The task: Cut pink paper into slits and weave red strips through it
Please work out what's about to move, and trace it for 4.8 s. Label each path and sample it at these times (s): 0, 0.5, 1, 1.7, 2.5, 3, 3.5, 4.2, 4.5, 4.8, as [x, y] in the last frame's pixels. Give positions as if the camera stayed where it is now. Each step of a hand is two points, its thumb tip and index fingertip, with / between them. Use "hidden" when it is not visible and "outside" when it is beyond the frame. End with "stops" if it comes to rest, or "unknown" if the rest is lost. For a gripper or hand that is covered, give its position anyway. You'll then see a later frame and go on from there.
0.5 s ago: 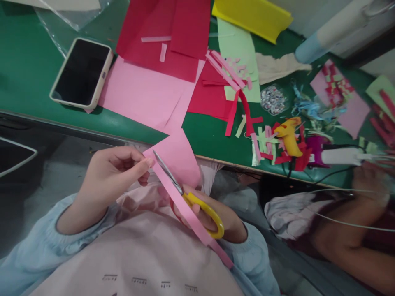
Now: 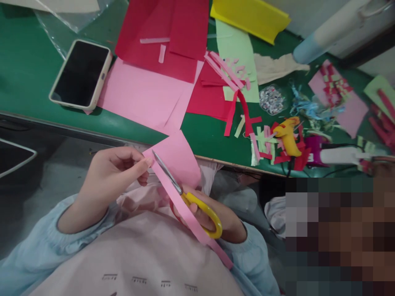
scissors with yellow and red handles: [186, 197] [187, 197] [185, 196] [184, 196] [185, 189] hidden hidden [216, 118] [203, 104] [202, 105]
long pink paper sheet: [177, 160] [177, 162] [178, 162] [178, 163] [179, 159] [177, 132] [173, 124] [169, 127] [166, 123] [166, 124]
narrow pink paper strip: [186, 211] [185, 216] [185, 216] [183, 219] [186, 212] [193, 191] [146, 136] [130, 146] stops
left hand: [153, 160]/[145, 173] [154, 162]/[144, 176] [155, 163]/[147, 176] [157, 162]/[147, 177] [157, 156]/[147, 169] [161, 127]/[148, 145] [149, 100]/[145, 106] [144, 94]/[142, 100] [142, 88]/[139, 95] [142, 89]/[140, 97]
right hand: [187, 200]/[186, 205] [194, 200]/[179, 210] [190, 200]/[185, 204] [186, 199]/[188, 204] [184, 195]/[184, 197] unknown

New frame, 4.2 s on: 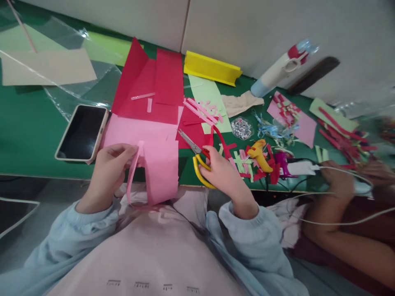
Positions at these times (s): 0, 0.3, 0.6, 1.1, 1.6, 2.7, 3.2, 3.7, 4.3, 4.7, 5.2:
scissors with yellow and red handles: [199, 154] [188, 143] stops
long pink paper sheet: [162, 171] [159, 170] [159, 170] [163, 175] [164, 177] [167, 176] [177, 110] [172, 109] stops
narrow pink paper strip: [130, 192] [130, 188] [130, 189] [132, 198] [125, 206] [121, 206] [118, 183] [146, 177] [151, 150] [145, 151] [139, 149]
left hand: [139, 147]/[137, 150] [138, 144]/[135, 149] [138, 144]/[136, 149] [143, 151]/[142, 155] [144, 154]/[141, 156] [142, 155]/[137, 158] [114, 145]/[110, 148] [145, 137]/[140, 140] [117, 94]/[112, 100] [97, 116]/[96, 119] [93, 126]/[82, 114]
right hand: [201, 166]/[202, 149] [192, 153]/[192, 136] [192, 151]/[191, 134] [148, 147]/[150, 148] [147, 156]/[148, 157] [151, 155]/[153, 155] [202, 92]/[200, 100] [217, 109]/[218, 108] [175, 173]/[178, 177] [182, 174]/[184, 174] [181, 188]/[182, 173]

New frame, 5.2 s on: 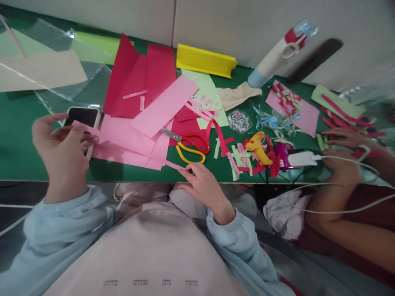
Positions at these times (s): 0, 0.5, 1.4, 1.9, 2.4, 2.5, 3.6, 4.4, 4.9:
narrow pink paper strip: [133, 149] [132, 161] [142, 185] [147, 196] [136, 195] [133, 194] [137, 192] [144, 198] [143, 198]
left hand: [84, 129]/[71, 116] [85, 148]/[85, 140] [101, 193]/[99, 185] [111, 188]/[100, 180] [126, 184]/[122, 183] [127, 185]/[124, 183] [128, 184]/[118, 171] [136, 191]/[129, 177] [135, 192]/[128, 176]
right hand: [178, 186]/[179, 171] [183, 184]/[187, 185] [159, 187]/[161, 191] [176, 202]/[169, 209] [145, 196]/[150, 204] [143, 195]/[149, 203] [144, 196]/[151, 199] [134, 190]/[138, 189] [131, 191]/[140, 190]

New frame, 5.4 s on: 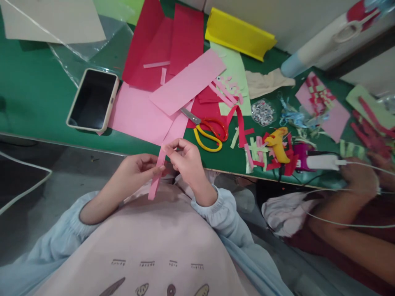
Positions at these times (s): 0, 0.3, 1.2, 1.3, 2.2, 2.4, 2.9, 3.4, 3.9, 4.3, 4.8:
narrow pink paper strip: [157, 172] [160, 165] [162, 160] [163, 160] [165, 155] [166, 156] [167, 153] [169, 151] [175, 150] stops
left hand: [167, 167]/[165, 165] [169, 166]/[167, 170] [167, 163]/[165, 169] [168, 164]/[165, 169] [163, 158]/[163, 165] [166, 164]/[166, 165] [164, 160]/[162, 163] [162, 157]/[161, 164] [163, 164]/[160, 167] stops
right hand: [160, 144]/[168, 152] [172, 137]/[177, 145] [178, 134]/[183, 143] [178, 134]/[183, 143] [180, 133]/[186, 142] [183, 132]/[187, 141] [183, 132]/[188, 140] [185, 132]/[189, 140] [195, 129]/[199, 139] stops

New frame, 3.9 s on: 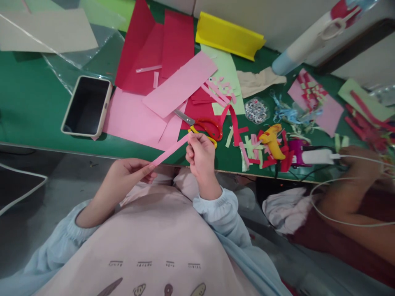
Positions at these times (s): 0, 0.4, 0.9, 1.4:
left hand: [157, 166]/[156, 169] [158, 166]/[155, 169] [158, 165]/[155, 168] [153, 150]/[152, 140]
right hand: [188, 130]/[193, 140] [189, 130]/[193, 140] [189, 132]/[194, 141] [196, 147]/[198, 153]

